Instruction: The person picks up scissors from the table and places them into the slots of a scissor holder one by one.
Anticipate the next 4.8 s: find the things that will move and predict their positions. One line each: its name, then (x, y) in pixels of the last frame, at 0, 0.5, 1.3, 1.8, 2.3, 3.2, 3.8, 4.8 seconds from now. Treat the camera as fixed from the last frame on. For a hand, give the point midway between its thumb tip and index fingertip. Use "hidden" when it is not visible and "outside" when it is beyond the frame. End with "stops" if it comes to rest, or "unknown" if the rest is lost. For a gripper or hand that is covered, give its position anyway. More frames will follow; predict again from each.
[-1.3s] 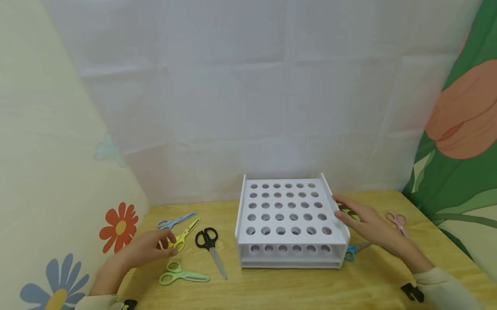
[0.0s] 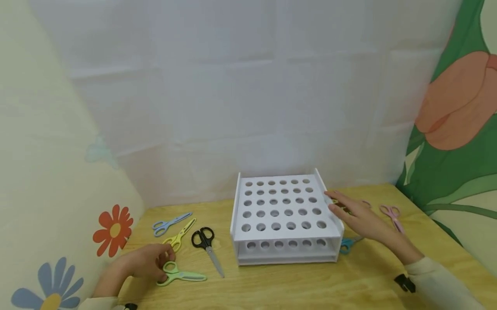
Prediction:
light green scissors: (178, 275) (178, 275) (176, 269) (184, 259) (184, 245) (183, 230) (185, 228) (193, 216)
left hand: (160, 270) (159, 271) (156, 266) (165, 253) (169, 235) (169, 221) (173, 220) (171, 212)

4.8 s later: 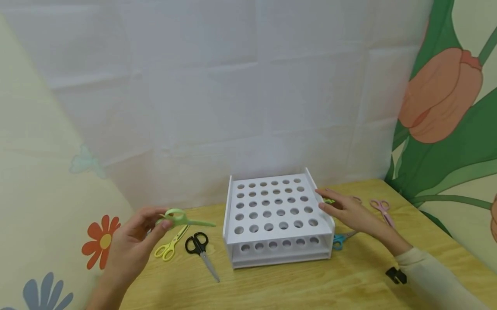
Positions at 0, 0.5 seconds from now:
light green scissors: (184, 221) (201, 224)
left hand: (161, 219) (178, 222)

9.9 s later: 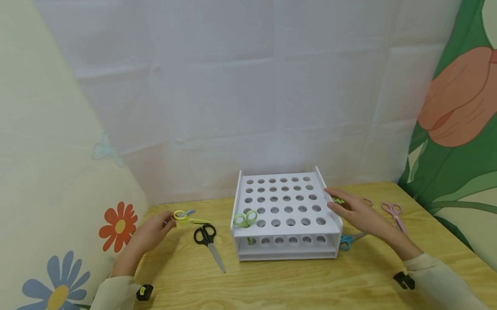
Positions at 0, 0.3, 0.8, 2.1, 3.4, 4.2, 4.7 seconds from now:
yellow scissors: (188, 220) (189, 218) (190, 216) (189, 216) (200, 201) (211, 200) (219, 196)
left hand: (169, 224) (169, 218) (172, 213) (177, 210) (187, 201) (197, 200) (206, 197)

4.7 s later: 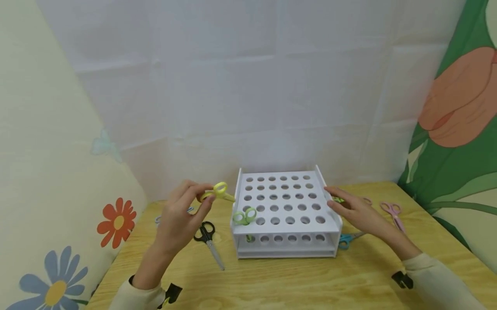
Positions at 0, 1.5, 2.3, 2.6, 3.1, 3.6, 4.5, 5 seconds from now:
yellow scissors: (219, 194) (237, 198) (242, 202) (244, 205) stops
left hand: (206, 194) (223, 194) (228, 198) (230, 201) (233, 204) (233, 204) (222, 200) (201, 213)

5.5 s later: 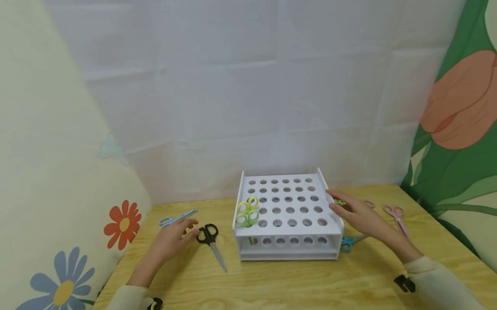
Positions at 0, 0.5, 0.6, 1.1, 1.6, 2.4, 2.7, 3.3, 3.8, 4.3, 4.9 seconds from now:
black-handled scissors: (212, 244) (212, 244) (212, 244) (212, 243) (210, 245) (203, 244) (204, 243) (205, 238) (204, 234) (202, 225) (211, 219)
left hand: (191, 227) (193, 230) (194, 229) (194, 228) (193, 229) (190, 226) (190, 223) (193, 213) (191, 207) (188, 199) (190, 191)

